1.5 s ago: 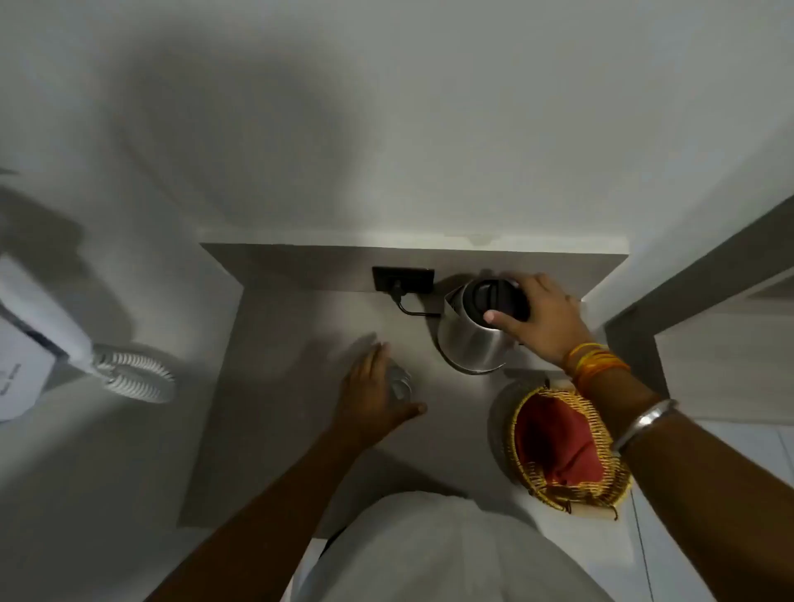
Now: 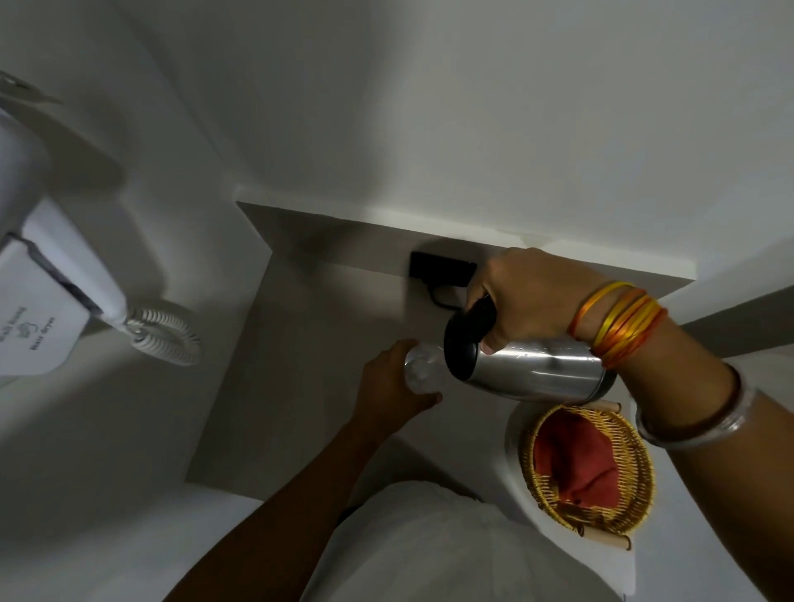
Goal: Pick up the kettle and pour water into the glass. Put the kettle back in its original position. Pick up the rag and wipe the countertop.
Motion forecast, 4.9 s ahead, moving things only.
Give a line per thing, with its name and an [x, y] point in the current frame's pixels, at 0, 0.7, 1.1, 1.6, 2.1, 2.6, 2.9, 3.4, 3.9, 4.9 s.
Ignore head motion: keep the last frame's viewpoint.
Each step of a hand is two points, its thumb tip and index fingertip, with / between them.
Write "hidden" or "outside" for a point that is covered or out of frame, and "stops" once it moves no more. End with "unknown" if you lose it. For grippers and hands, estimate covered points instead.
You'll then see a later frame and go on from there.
steel electric kettle with black handle: [531, 362] [544, 374] [549, 381] [552, 389] [558, 385] [515, 335] [519, 322] stops
clear drinking glass: [423, 369] [424, 373] [425, 375] [427, 379] [427, 380] [420, 378] [413, 383] [411, 386] [410, 389] [403, 373]
red cloth rag: [578, 459] [578, 459] [578, 459] [578, 459] [578, 459] [578, 459] [578, 459] [578, 459] [578, 459] [483, 401]
left hand: [442, 402]/[419, 351] [439, 406]/[416, 352] [438, 407]/[419, 360] [442, 407]/[421, 358] [440, 404]/[421, 363] [438, 407]/[414, 359] [428, 412]/[406, 364] [428, 418]/[414, 369] [424, 423]/[409, 365] [426, 402]/[412, 349]
right hand: [479, 344]/[470, 313] [473, 348]/[477, 318] [475, 345]/[493, 325] [475, 347]/[495, 329] [486, 343]/[497, 323] [554, 336]/[536, 299] [569, 332]/[566, 297] [573, 347]/[573, 311] [562, 357]/[584, 310] [477, 430]/[504, 395]

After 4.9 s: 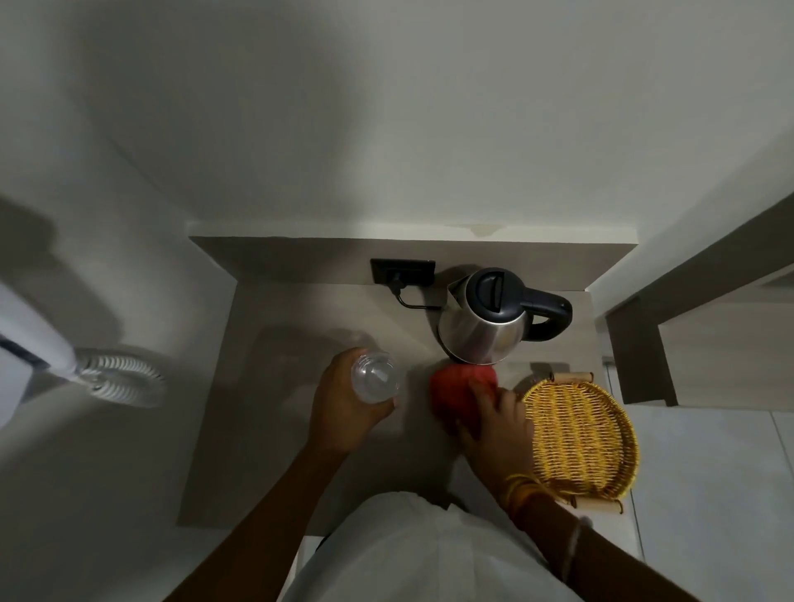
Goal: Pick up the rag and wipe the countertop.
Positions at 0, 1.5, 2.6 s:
clear drinking glass: [373, 377] [347, 360] [389, 391]
red cloth rag: [460, 392] [402, 351] [552, 410]
left hand: [402, 402]/[379, 352] [374, 390]/[346, 334] [410, 418]/[388, 373]
right hand: [460, 422]/[481, 384] [390, 387]/[396, 351] [552, 456]/[555, 422]

